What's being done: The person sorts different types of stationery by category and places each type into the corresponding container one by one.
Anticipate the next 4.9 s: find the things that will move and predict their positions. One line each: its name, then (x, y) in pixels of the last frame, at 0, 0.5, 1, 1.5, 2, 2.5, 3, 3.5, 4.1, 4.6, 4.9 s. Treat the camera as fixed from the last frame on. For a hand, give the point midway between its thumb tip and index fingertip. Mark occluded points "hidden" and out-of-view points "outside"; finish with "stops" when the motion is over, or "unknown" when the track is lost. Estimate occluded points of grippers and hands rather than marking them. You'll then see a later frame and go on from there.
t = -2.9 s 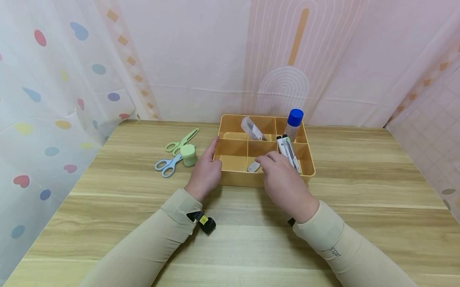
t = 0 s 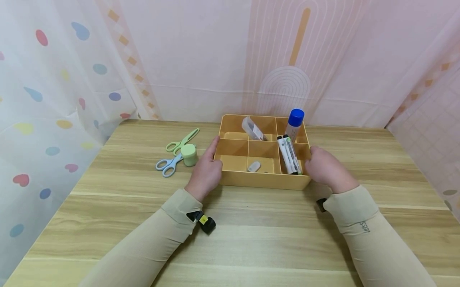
light green pencil sharpener: (189, 155) (189, 155) (189, 155) (189, 155) (192, 154) (192, 154) (193, 154) (193, 151) (198, 139) (207, 127) (217, 122)
left hand: (208, 146) (209, 146) (206, 144) (186, 146) (185, 152) (184, 151) (185, 151) (185, 146) (190, 134) (199, 123) (207, 119)

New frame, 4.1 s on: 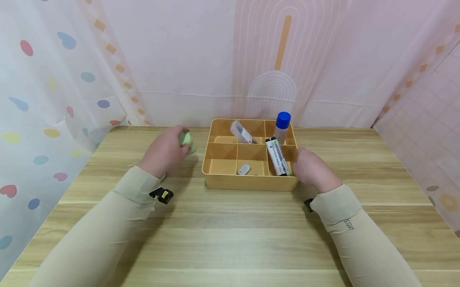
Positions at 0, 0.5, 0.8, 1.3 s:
light green pencil sharpener: (187, 143) (195, 131) (205, 126) hidden
left hand: (180, 138) (188, 127) (196, 123) unknown

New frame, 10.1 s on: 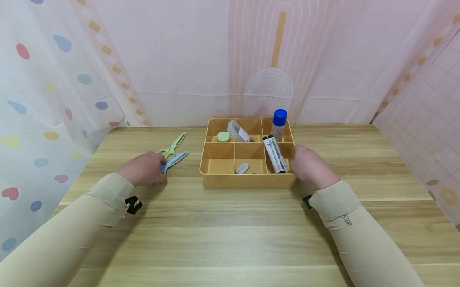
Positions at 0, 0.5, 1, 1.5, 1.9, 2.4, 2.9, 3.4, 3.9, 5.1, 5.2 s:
light blue scissors: (169, 163) (169, 164) (170, 160) (173, 155) (177, 152) (182, 150) (191, 150) (197, 151) (200, 152) (207, 154) (207, 154)
left hand: (155, 174) (156, 174) (157, 172) (159, 165) (162, 161) (166, 158) (174, 158) (177, 159) (181, 160) (186, 162) (187, 161)

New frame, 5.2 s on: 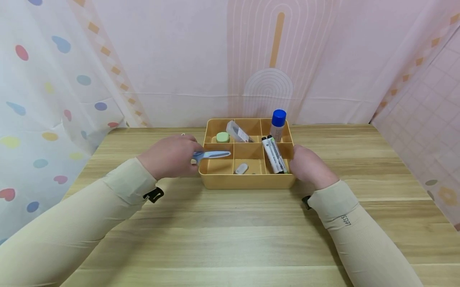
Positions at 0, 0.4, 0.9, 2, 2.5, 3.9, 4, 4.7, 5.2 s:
light blue scissors: (206, 155) (209, 155) (211, 156) (218, 159) (219, 159) (218, 159) (218, 159) (218, 164) (214, 163)
left hand: (186, 162) (187, 163) (190, 164) (194, 164) (195, 164) (199, 164) (199, 164) (203, 160) (202, 146)

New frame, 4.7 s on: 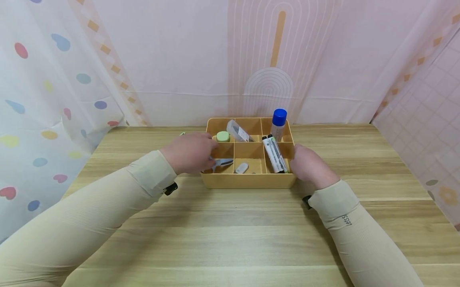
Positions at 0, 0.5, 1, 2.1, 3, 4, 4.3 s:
light green scissors: (182, 134) (182, 134) (182, 134) (182, 134) (175, 144) stops
left hand: (203, 160) (202, 145) (184, 132) (165, 129) (168, 148) (164, 155) (164, 155)

